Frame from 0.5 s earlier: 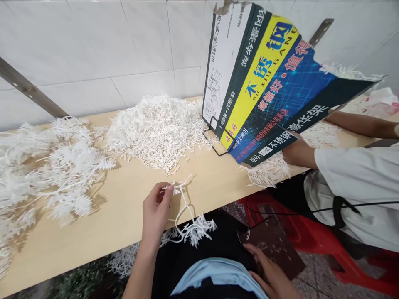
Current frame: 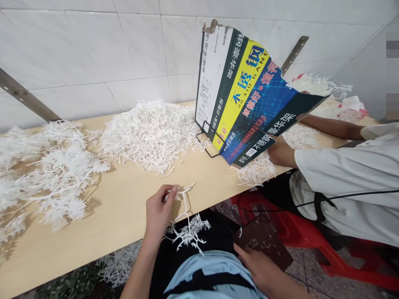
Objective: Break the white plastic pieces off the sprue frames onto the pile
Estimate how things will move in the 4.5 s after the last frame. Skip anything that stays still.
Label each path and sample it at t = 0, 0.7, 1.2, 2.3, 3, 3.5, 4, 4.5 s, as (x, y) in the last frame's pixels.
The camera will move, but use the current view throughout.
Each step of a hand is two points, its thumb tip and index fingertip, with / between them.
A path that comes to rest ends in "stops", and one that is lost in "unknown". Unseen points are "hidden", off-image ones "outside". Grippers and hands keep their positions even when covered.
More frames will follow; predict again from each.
white plastic sprue frame: (188, 221) (179, 205) (188, 223) (215, 228) (159, 186) (175, 205) (191, 196) (187, 198)
left hand: (177, 188)/(177, 192) (156, 153)/(170, 162) (172, 158)/(176, 162) (205, 245)/(214, 239) (153, 197)/(157, 203) (170, 231)/(173, 201) (172, 186)/(170, 183) (173, 173)/(172, 177)
right hand: (243, 263)/(229, 249) (173, 167)/(168, 160) (175, 161)/(173, 159) (173, 164)/(173, 168) (178, 157)/(169, 166) (181, 184)/(166, 177) (178, 165)/(176, 161) (173, 170)/(172, 169)

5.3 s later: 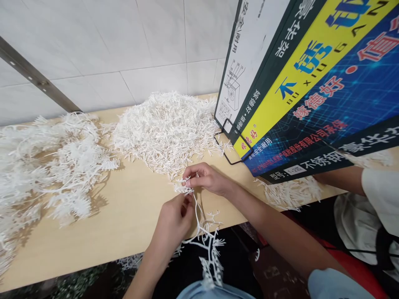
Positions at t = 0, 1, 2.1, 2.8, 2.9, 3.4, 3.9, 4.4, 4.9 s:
white plastic sprue frame: (200, 230) (197, 225) (198, 213) (204, 214) (202, 204) (202, 206) (205, 210) (194, 262) (194, 244)
left hand: (186, 203)/(190, 203) (181, 192)/(182, 201) (190, 169)/(191, 169) (184, 177)/(184, 186) (179, 180)/(179, 190) (170, 157)/(172, 147) (180, 204)/(174, 202) (189, 215)/(178, 200) (189, 213)/(186, 198)
right hand: (184, 185)/(185, 183) (179, 191)/(183, 189) (187, 163)/(189, 166) (190, 161)/(200, 169) (197, 152)/(203, 163) (194, 155)/(194, 161) (194, 161)/(192, 153) (231, 243)/(224, 229) (191, 223)/(185, 202)

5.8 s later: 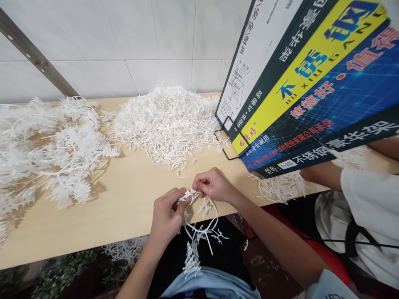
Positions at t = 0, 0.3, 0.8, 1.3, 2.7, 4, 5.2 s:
white plastic sprue frame: (198, 226) (203, 221) (195, 228) (197, 223) (191, 226) (184, 227) (177, 219)
left hand: (188, 197)/(186, 206) (183, 193)/(178, 206) (186, 196)/(183, 206) (181, 190)/(181, 197) (187, 196)/(188, 195) (189, 200)/(188, 207) (183, 195)/(183, 208)
right hand: (192, 184)/(195, 190) (205, 157)/(202, 156) (191, 181)/(190, 186) (182, 188)/(183, 191) (184, 192)/(183, 189) (184, 194)/(185, 200) (182, 184)/(180, 182)

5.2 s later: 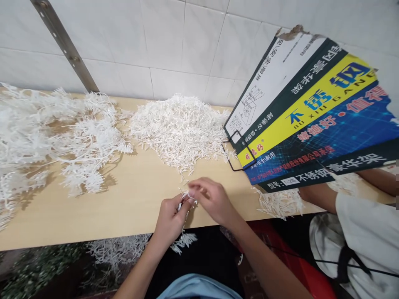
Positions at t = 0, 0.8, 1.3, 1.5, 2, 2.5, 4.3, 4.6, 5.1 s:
white plastic sprue frame: (186, 220) (186, 225) (204, 228) (208, 226) (209, 223) (211, 236) hidden (223, 238) (221, 242)
left hand: (193, 198)/(190, 210) (194, 197)/(195, 201) (203, 207)/(199, 211) (205, 213)/(200, 215) (207, 217)/(202, 211) (212, 227)/(208, 231) (159, 200)/(155, 212) (183, 183)/(182, 197) (192, 172)/(188, 177)
right hand: (193, 186)/(190, 184) (197, 196)/(195, 199) (205, 206)/(202, 197) (210, 211)/(213, 196) (209, 219)/(210, 194) (208, 221)/(206, 197) unknown

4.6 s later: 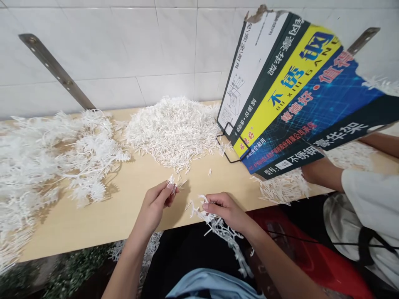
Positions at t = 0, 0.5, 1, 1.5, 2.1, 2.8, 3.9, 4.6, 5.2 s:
left hand: (175, 181)/(177, 194) (182, 169)/(181, 175) (163, 164)/(163, 153) (182, 180)/(185, 172) (205, 222)/(198, 237) (206, 218)/(202, 231) (148, 161)/(153, 153) (207, 194)/(206, 189) (207, 223)/(210, 220)
right hand: (201, 205)/(211, 215) (202, 203)/(214, 212) (203, 201)/(212, 211) (203, 202)/(209, 212) (209, 197)/(214, 209) (213, 189)/(216, 201) (206, 195)/(216, 206) (209, 186)/(208, 197) (222, 201)/(218, 197)

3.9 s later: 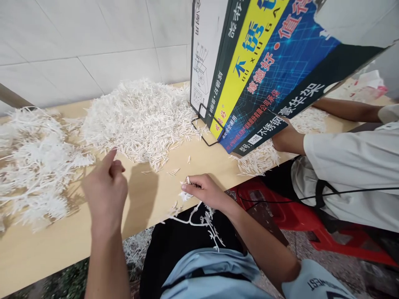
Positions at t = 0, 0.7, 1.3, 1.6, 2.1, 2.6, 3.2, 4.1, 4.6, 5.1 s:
white plastic sprue frame: (199, 215) (200, 210) (202, 217) (207, 227) (200, 230) (199, 231) (197, 237) (190, 251) (191, 207) (191, 212)
left hand: (112, 163)/(118, 151) (184, 186)/(182, 180) (188, 213)/(191, 209) (195, 213)/(196, 211) (193, 214)/(193, 204) (192, 214)/(200, 220) (193, 227)/(189, 247) (183, 226)/(176, 252) (174, 173)/(175, 175) (173, 183)/(176, 186)
right hand: (184, 186)/(197, 194) (187, 176)/(187, 187) (201, 188)/(198, 185) (202, 210)/(198, 183) (196, 215)/(196, 218) (194, 214)/(195, 217) (191, 224)/(203, 232) (193, 227)/(203, 233) (177, 175)/(178, 183) (176, 183)/(184, 191)

